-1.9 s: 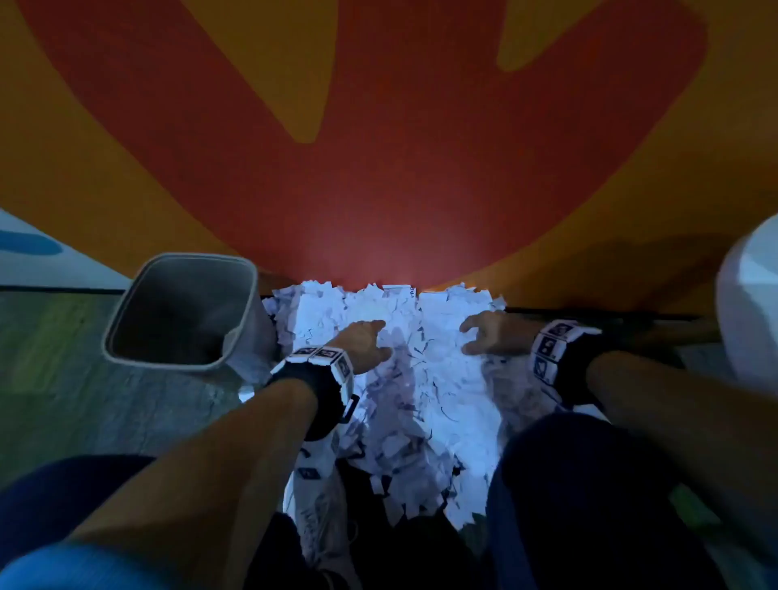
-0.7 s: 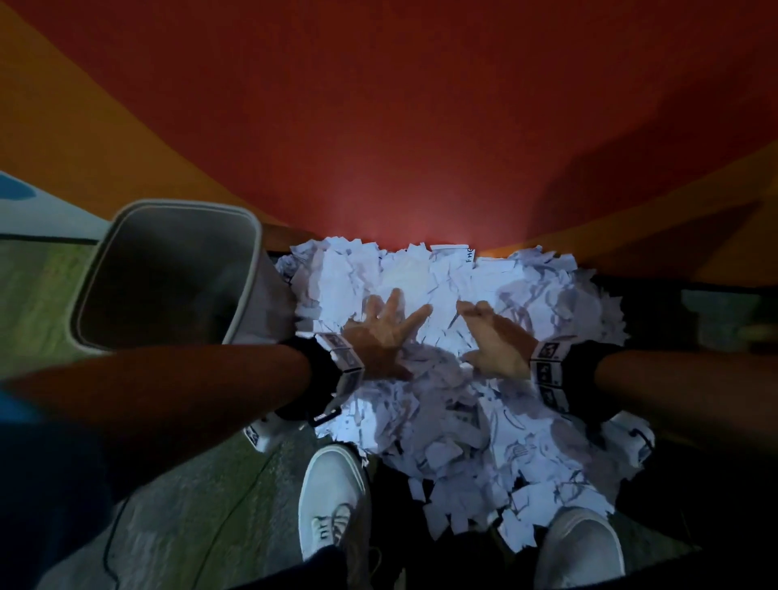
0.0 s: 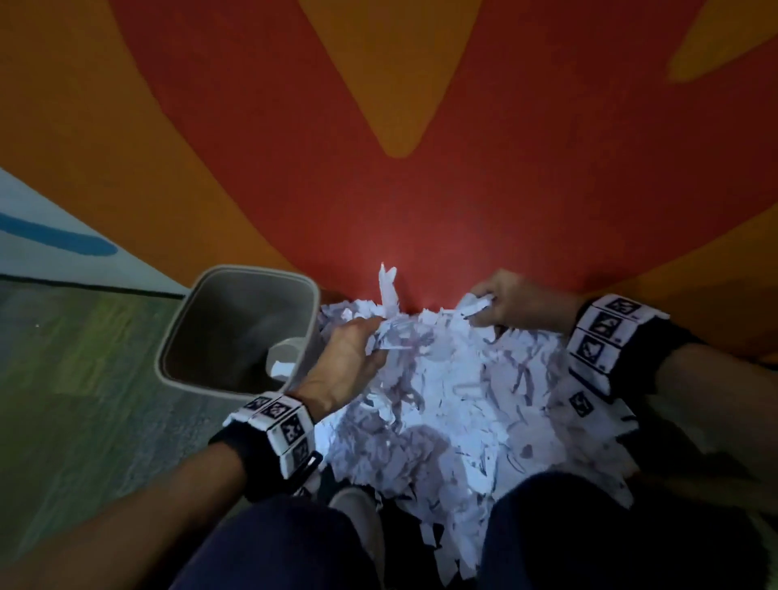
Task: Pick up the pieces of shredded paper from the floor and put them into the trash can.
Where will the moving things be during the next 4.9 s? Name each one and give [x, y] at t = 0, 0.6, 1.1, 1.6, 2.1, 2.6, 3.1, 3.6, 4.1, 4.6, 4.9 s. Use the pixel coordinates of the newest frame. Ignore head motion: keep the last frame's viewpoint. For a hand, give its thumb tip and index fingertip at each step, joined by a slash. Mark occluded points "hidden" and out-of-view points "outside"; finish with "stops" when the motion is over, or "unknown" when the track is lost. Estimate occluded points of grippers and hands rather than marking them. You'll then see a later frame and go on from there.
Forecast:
handful of white shredded paper: [391, 326] [226, 297] [273, 369] [273, 369] [273, 369] [273, 369] [273, 369] hidden hidden hidden hidden
handful of white shredded paper: hidden hidden hidden hidden hidden hidden [380, 336] [253, 328] [251, 334] [278, 361] [278, 361]
left hand: [383, 350]/[389, 329] [204, 321]/[204, 300] [223, 360]/[222, 320] [294, 363]/[309, 363] [378, 393]/[365, 357] [363, 383]/[370, 357] [355, 371]/[352, 346] [212, 332]/[210, 314] [205, 324]/[189, 314] [244, 341]/[253, 342] [347, 395]/[358, 380]
right hand: [471, 323]/[469, 319] [257, 311]/[252, 303] [259, 340]/[254, 304] [355, 362]/[347, 341] [399, 399]/[397, 335] [412, 377]/[403, 344] [417, 361]/[416, 360] [295, 328]/[298, 333] [253, 327]/[254, 325] [295, 325]/[292, 312] [388, 395]/[388, 365]

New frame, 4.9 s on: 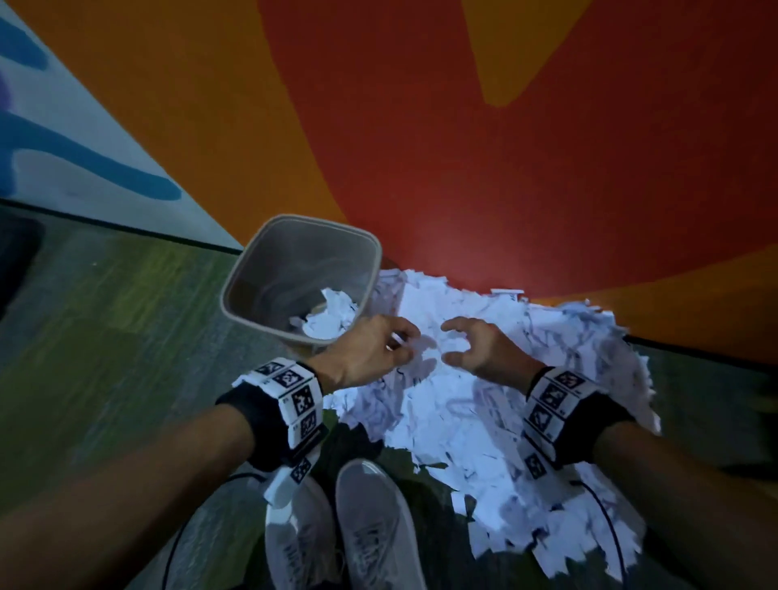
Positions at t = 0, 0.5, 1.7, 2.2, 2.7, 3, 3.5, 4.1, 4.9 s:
handful of white shredded paper: hidden hidden [446, 302] [320, 257] [325, 294] [327, 316] stops
handful of white shredded paper: hidden hidden hidden hidden hidden hidden hidden [450, 317] [387, 236]
left hand: [409, 350]/[418, 337] [427, 381]/[415, 321] [418, 326]/[422, 286] [297, 266]/[291, 239] [367, 286]/[369, 275] [435, 371]/[432, 337] [423, 378]/[431, 320] [409, 328]/[419, 320] [321, 245]/[328, 246]
right hand: [442, 358]/[442, 331] [436, 386]/[451, 323] [486, 296]/[517, 301] [343, 254]/[338, 248] [408, 279]/[403, 263] [456, 389]/[473, 331] [458, 359]/[461, 321] [488, 326]/[493, 313] [433, 227]/[440, 233]

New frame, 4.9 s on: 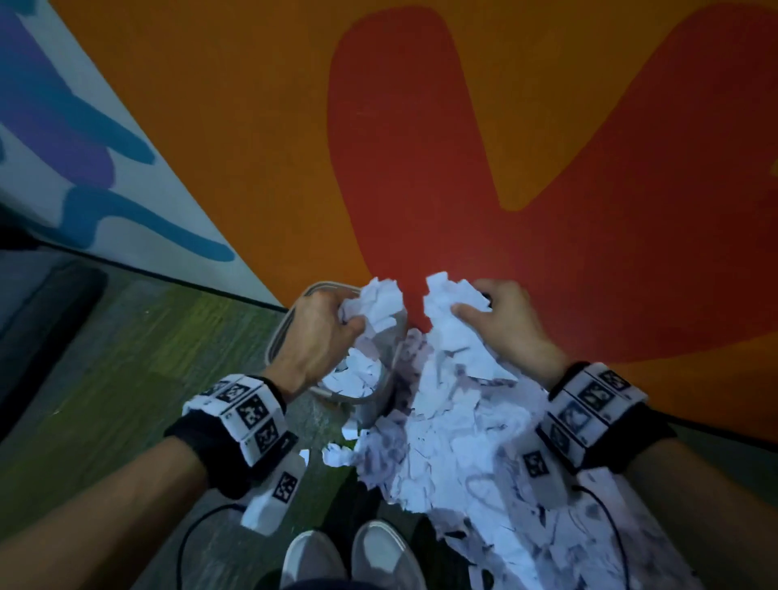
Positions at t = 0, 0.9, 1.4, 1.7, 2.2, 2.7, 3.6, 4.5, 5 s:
handful of white shredded paper: [416, 309] [350, 369] [350, 369] [350, 369] [350, 369] [350, 369] hidden hidden hidden
handful of white shredded paper: hidden hidden hidden hidden [458, 380] [478, 370] [344, 340] [344, 366] [344, 366]
left hand: [361, 317]/[367, 318] [392, 357]/[406, 358] [451, 420]/[451, 371] [434, 414]/[452, 364] [439, 386]/[437, 377] [442, 377]/[447, 353] [321, 340]/[316, 311] [467, 432]/[458, 371] [432, 399]/[447, 383]
right hand: [456, 305]/[462, 310] [446, 342]/[442, 348] [464, 421]/[483, 371] [451, 424]/[461, 371] [483, 392]/[486, 387] [509, 395]/[526, 369] [348, 328]/[365, 304] [470, 437]/[491, 374] [477, 419]/[480, 391]

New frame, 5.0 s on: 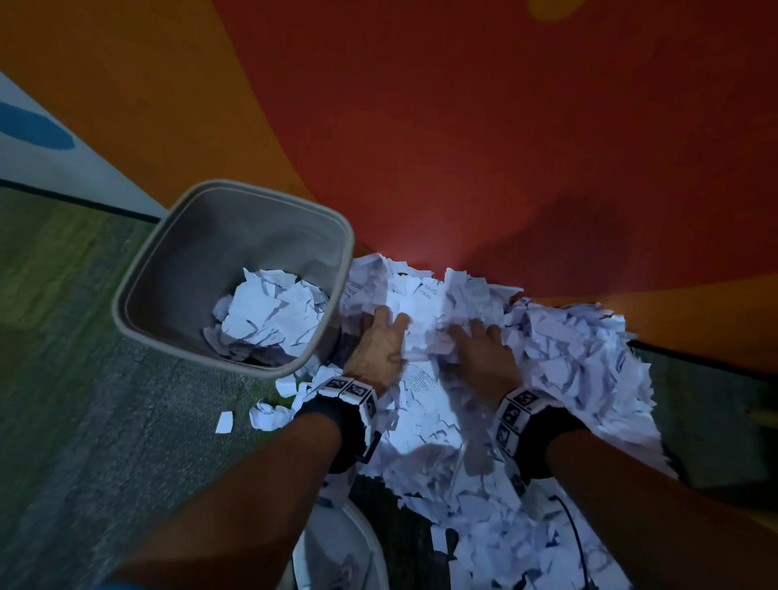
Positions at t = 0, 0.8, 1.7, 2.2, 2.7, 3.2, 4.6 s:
handful of white shredded paper: [425, 335] [433, 247] [261, 306] [261, 306] [261, 306] [261, 306] hidden
handful of white shredded paper: hidden hidden hidden hidden hidden [422, 328] [280, 278]
left hand: [390, 344]/[409, 323] [369, 273]/[378, 267] [212, 252]/[195, 209] [413, 387]/[407, 337] [398, 381]/[400, 316] [382, 341]/[390, 333] [193, 239]/[175, 214]
right hand: [446, 364]/[450, 330] [459, 273]/[483, 276] [296, 254]/[302, 216] [445, 388]/[456, 340] [419, 380]/[433, 322] [453, 343]/[455, 324] [219, 259]/[237, 208]

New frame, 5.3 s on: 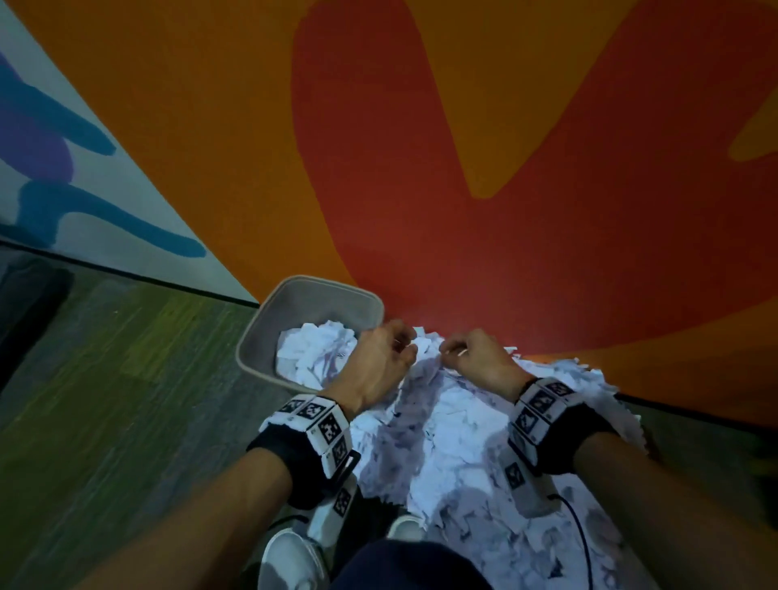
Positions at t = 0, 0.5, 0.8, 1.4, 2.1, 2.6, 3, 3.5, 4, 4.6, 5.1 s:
handful of white shredded paper: hidden hidden hidden [453, 362] [339, 310] [315, 348] [320, 347] [320, 347] [320, 347] [320, 347] hidden
handful of white shredded paper: hidden hidden hidden hidden hidden hidden hidden hidden [426, 393] [449, 349] [343, 301]
left hand: [413, 344]/[416, 340] [435, 418]/[418, 353] [417, 418]/[417, 373] [413, 372]/[424, 374] [277, 319]/[288, 304] [276, 336]/[271, 308] [378, 365]/[390, 358] [423, 415]/[417, 360] [384, 382]/[393, 381] [403, 376]/[415, 356] [299, 326]/[299, 306]
right hand: [439, 358]/[440, 356] [441, 428]/[459, 362] [454, 418]/[454, 378] [480, 381]/[483, 369] [357, 322]/[362, 306] [313, 334]/[327, 288] [415, 349]/[414, 340] [431, 420]/[443, 359] [438, 404]/[432, 375] [478, 357]/[491, 361] [360, 317]/[358, 318]

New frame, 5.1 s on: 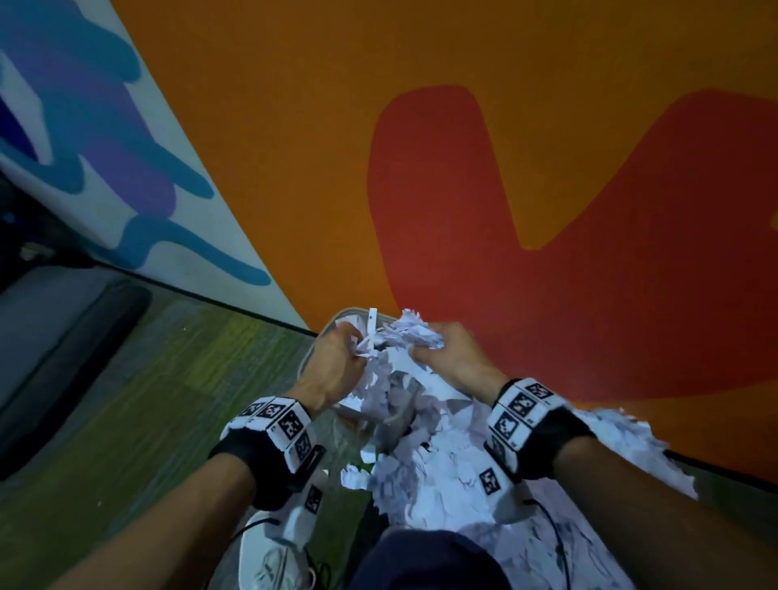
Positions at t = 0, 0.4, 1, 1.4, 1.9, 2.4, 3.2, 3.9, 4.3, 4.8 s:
handful of white shredded paper: [395, 335] [363, 343] [368, 367] [368, 367] [368, 367] [368, 367] hidden hidden hidden hidden
handful of white shredded paper: hidden hidden hidden hidden hidden [481, 406] [403, 337] [371, 367] stops
left hand: [360, 354]/[361, 336] [348, 361]/[350, 329] [400, 358]/[405, 339] [462, 412]/[467, 391] [459, 471]/[462, 409] [454, 406]/[455, 416] [379, 335]/[375, 327] [345, 349]/[346, 329] [443, 406]/[457, 399] [466, 432]/[454, 385]
right hand: [415, 351]/[413, 352] [355, 350]/[363, 337] [438, 359]/[437, 346] [483, 425]/[485, 407] [470, 470]/[478, 417] [504, 422]/[506, 416] [425, 341]/[427, 327] [398, 358]/[404, 330] [472, 406]/[473, 384] [478, 436]/[493, 392]

